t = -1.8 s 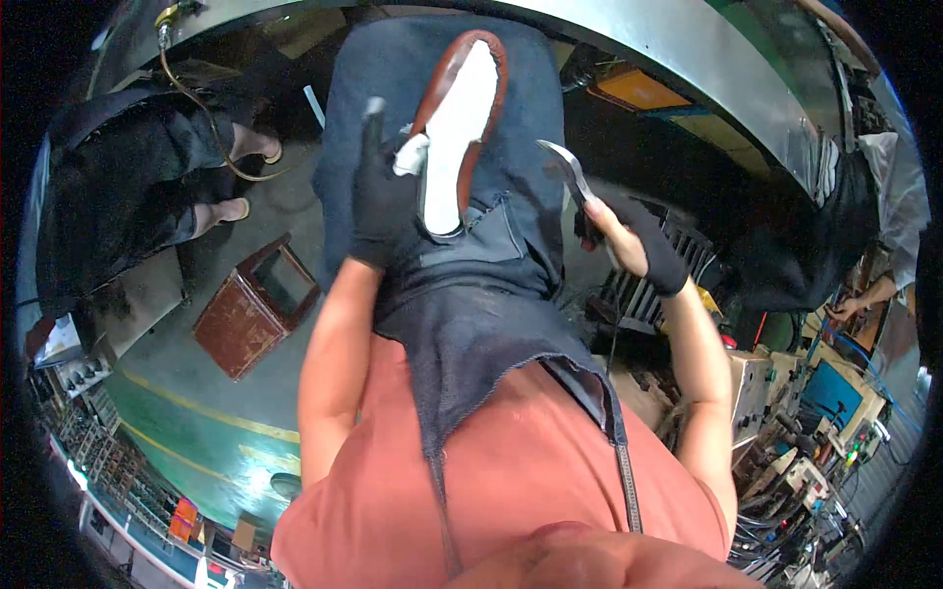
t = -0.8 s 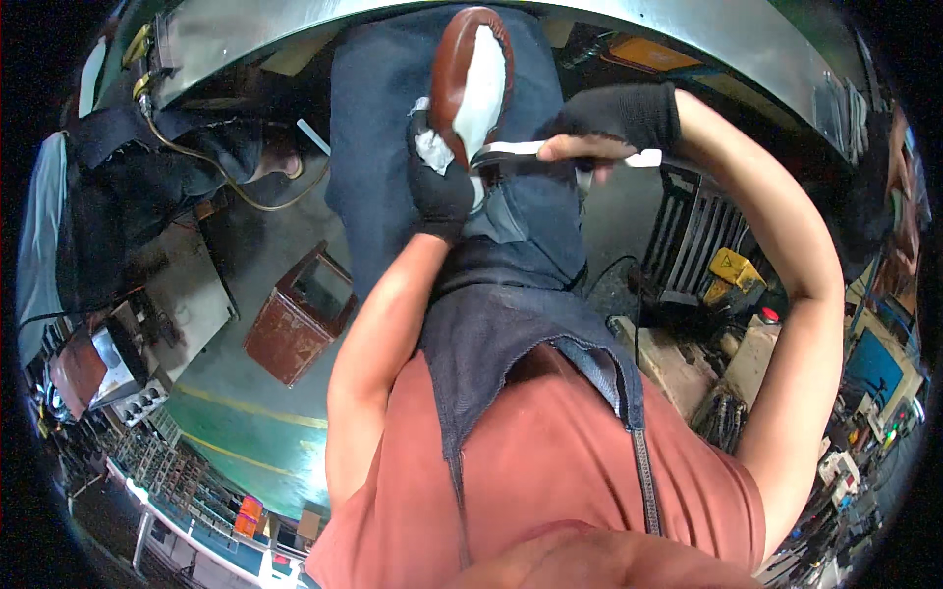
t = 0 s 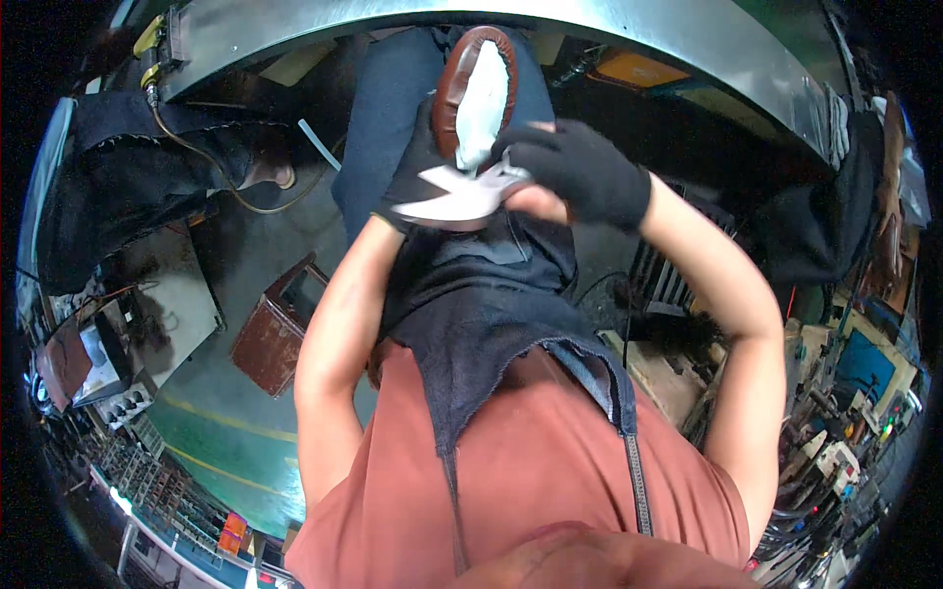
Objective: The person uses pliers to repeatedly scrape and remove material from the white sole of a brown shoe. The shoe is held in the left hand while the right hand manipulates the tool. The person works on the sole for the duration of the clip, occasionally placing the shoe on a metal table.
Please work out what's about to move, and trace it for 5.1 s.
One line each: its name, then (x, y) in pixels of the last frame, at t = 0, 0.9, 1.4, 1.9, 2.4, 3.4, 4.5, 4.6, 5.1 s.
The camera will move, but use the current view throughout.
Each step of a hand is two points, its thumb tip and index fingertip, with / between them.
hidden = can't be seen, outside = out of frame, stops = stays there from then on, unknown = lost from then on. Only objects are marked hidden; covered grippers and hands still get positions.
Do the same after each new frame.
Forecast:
metal lasting pliers: (474, 194) (563, 191) (530, 154) (522, 121) (526, 122) (462, 158) (512, 306) (516, 310) (517, 314)
brown shoe with white sole: (474, 118) (463, 145) outside outside outside hidden hidden hidden hidden
brown shoe with white sole: hidden hidden hidden outside outside (445, 155) (382, 75) (392, 65) (434, 100)
left hand: (477, 152)/(472, 115) (471, 164)/(448, 120) (527, 14)/outside outside outside (442, 54)/(475, 63) (420, 188)/(456, 166) (445, 190)/(471, 165) (460, 189)/(476, 172)
right hand: (507, 188)/(518, 169) (565, 216)/(540, 247) (540, 130)/(518, 168) (532, 88)/(514, 126) (533, 96)/(518, 139) (495, 182)/(448, 185) (499, 326)/(494, 308) (500, 322)/(493, 304) (518, 319)/(501, 301)

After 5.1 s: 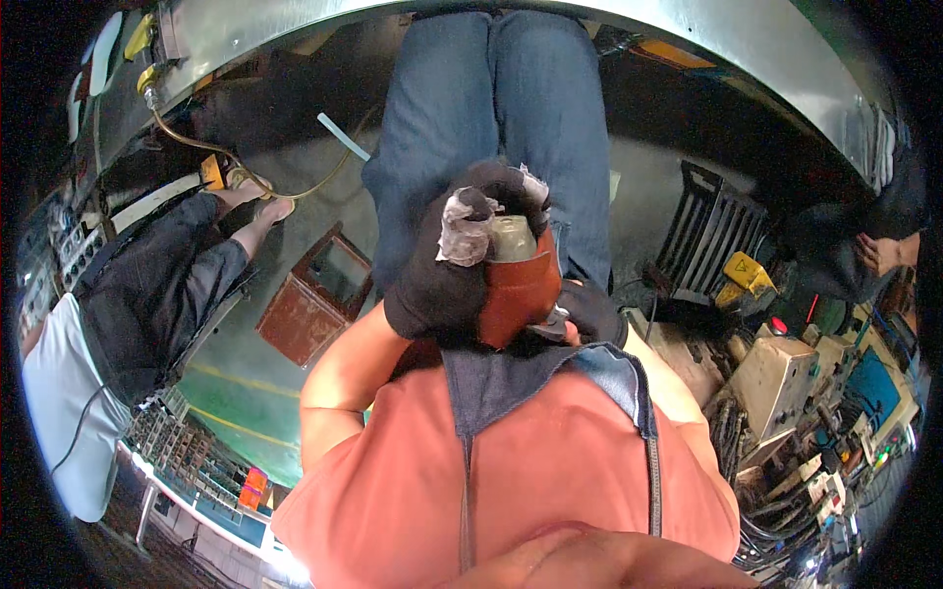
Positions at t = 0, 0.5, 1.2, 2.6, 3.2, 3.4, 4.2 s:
metal lasting pliers: (551, 324) (559, 287) (523, 320) (589, 141) (567, 193) (548, 234) (590, 221)
brown shoe with white sole: (517, 280) (479, 434) (593, 311) (523, 176) (491, 197) (497, 178) (348, 279)
left hand: (508, 225)/(525, 199) (512, 268)/(510, 142) (508, 312)/(485, 187) (529, 129)/(488, 84) (506, 215)/(485, 191) (520, 218)/(493, 186) (386, 162)/(328, 106)
right hand: (552, 332)/(536, 308) (550, 303)/(555, 261) (523, 330)/(528, 299) (628, 169)/(665, 167) (587, 223)/(597, 238) (562, 255)/(577, 246) (602, 244)/(606, 255)

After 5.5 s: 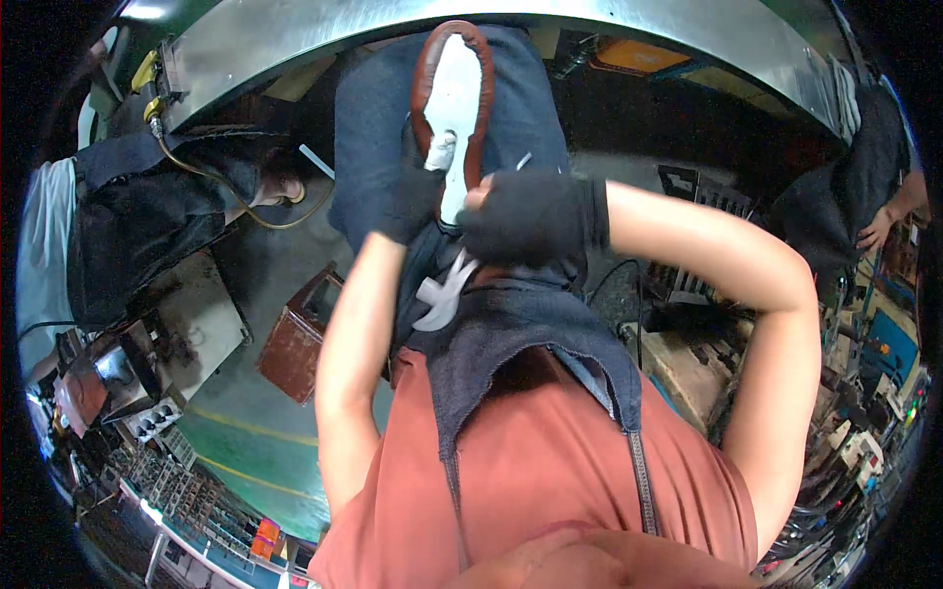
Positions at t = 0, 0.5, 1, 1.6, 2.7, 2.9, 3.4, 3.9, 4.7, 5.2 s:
metal lasting pliers: (448, 290) (450, 166) (465, 215) (523, 176) (505, 136) (544, 156) (437, 157) (452, 166) (511, 326) (509, 312)
brown shoe with white sole: (452, 118) (474, 124) (478, 120) outside outside hidden hidden hidden hidden hidden
brown shoe with white sole: hidden hidden hidden hidden (290, 9) (357, 178) (417, 128) (433, 117) (439, 220) (454, 239)
left hand: (451, 137)/(435, 113) (471, 147)/(461, 116) (474, 166)/(462, 131) outside (230, 88)/(225, 70) (314, 160)/(287, 120) (365, 59)/(421, 69) (411, 62)/(455, 74) (461, 219)/(467, 178) (392, 161)/(453, 154)
right hand: (491, 241)/(500, 217) (498, 177)/(514, 157) (493, 203)/(509, 170) (528, 190)/(518, 212) (520, 146)/(510, 186) (551, 184)/(535, 223) (468, 168)/(416, 185) (465, 181)/(454, 207) (500, 338)/(498, 301) (500, 315)/(498, 281)

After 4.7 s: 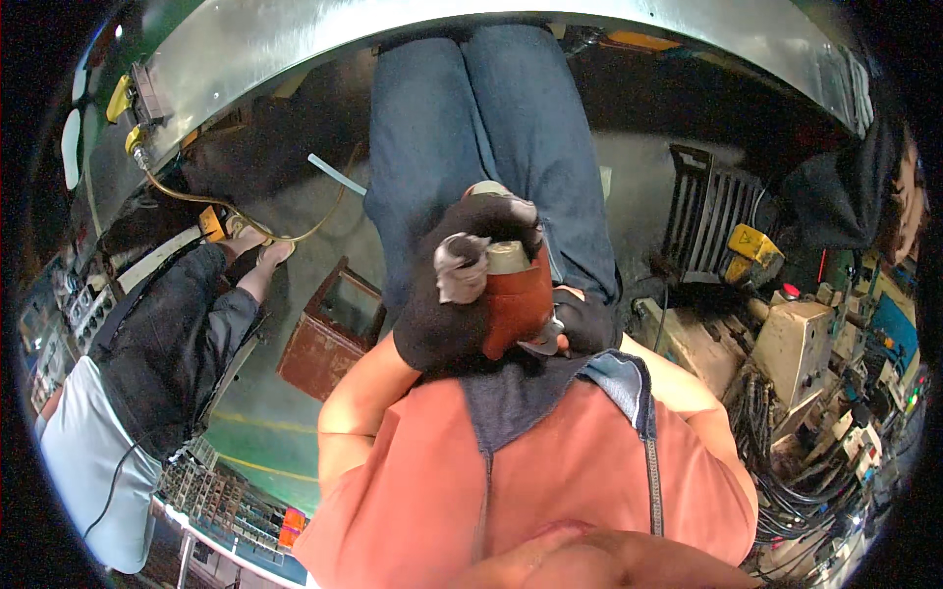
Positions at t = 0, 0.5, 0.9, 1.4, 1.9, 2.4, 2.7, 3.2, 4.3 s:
metal lasting pliers: (548, 337) (552, 332) (536, 113) (554, 115) (548, 148) (568, 169) (515, 170) (563, 189) (615, 209)
brown shoe with white sole: (511, 287) (503, 273) (493, 165) (496, 171) (510, 151) (531, 116) (509, 136) (512, 146) (394, 186)
left hand: (520, 267)/(523, 219) (427, 187)/(489, 170) (488, 162)/(454, 123) (470, 132)/(450, 104) (514, 208)/(475, 170) (515, 146)/(476, 110) (514, 167)/(474, 126) (511, 225)/(483, 197) (414, 215)/(353, 178)
right hand: (538, 349)/(535, 312) (545, 336)/(539, 301) (558, 122)/(541, 170) (573, 125)/(568, 171) (576, 169)/(605, 169) (599, 172)/(623, 192) (579, 204)/(595, 180) (586, 210)/(606, 228) (627, 234)/(607, 256)

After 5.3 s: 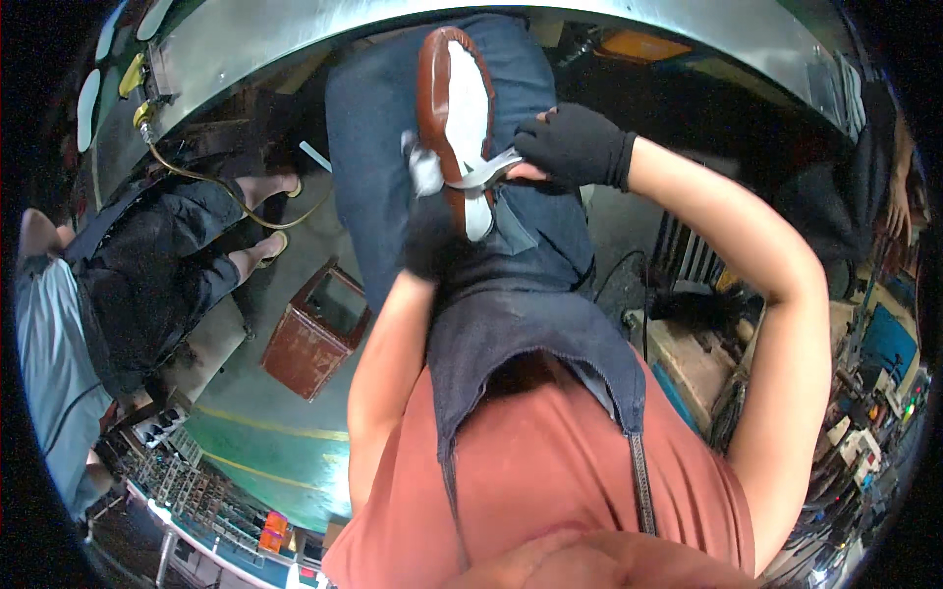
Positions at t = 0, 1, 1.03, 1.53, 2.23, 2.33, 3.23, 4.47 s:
metal lasting pliers: (491, 171) (490, 108) (489, 106) (531, 187) (510, 108) (503, 109) (537, 146) (504, 322)
brown shoe with white sole: hidden hidden hidden hidden hidden hidden (271, 85) (459, 251)
left hand: (472, 181)/(440, 139) (489, 152)/(459, 105) (492, 159)/(462, 104) (485, 176)/(446, 114) outside (162, 15)/(138, 26) (230, 131)/(217, 106) (468, 316)/(434, 200)
right hand: (514, 176)/(541, 152) (515, 147)/(537, 138) (522, 132)/(548, 129) (550, 215)/(551, 224) (517, 104)/(527, 143) (507, 93)/(523, 135) (547, 163)/(535, 189) (504, 330)/(510, 298)

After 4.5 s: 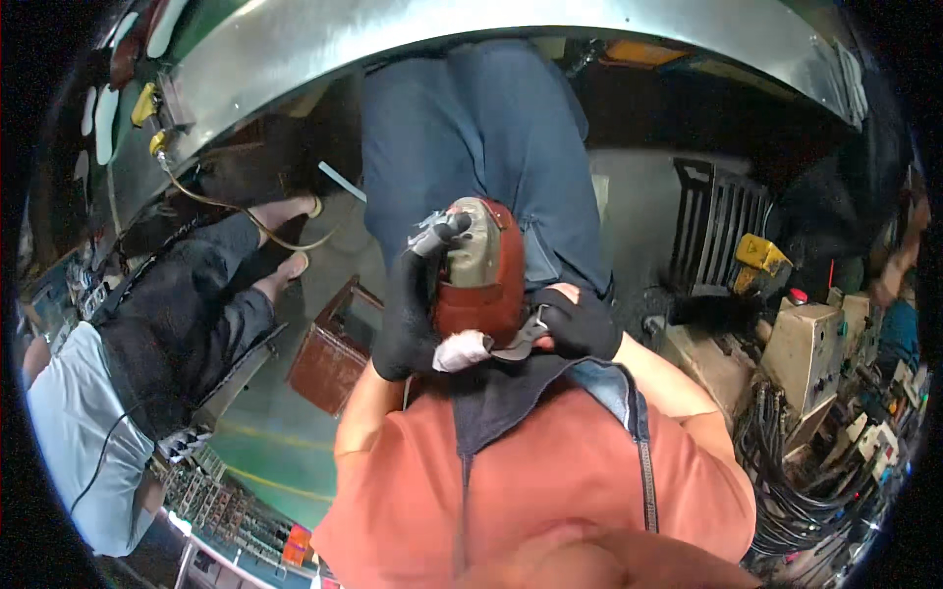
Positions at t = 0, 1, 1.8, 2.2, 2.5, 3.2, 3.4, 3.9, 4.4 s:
metal lasting pliers: (525, 337) (561, 215) (504, 145) (519, 131) (524, 196) (534, 213) (552, 221) (523, 189) (535, 196)
brown shoe with white sole: (479, 277) (462, 169) (469, 157) (460, 172) (487, 187) (502, 176) (500, 165) (486, 159) (478, 192)
left hand: (489, 334)/(452, 224) (479, 210)/(469, 167) (496, 187)/(464, 153) (461, 138)/(418, 108) (486, 242)/(464, 210) (494, 221)/(486, 198) (511, 208)/(483, 187) (526, 219)/(467, 180) (471, 244)/(436, 198)
right hand: (525, 345)/(530, 313) (563, 242)/(555, 239) (537, 152)/(561, 140) (550, 151)/(586, 132) (552, 214)/(557, 222) (574, 219)/(603, 207) (582, 220)/(604, 251) (555, 209)/(574, 209) (561, 225)/(569, 233)

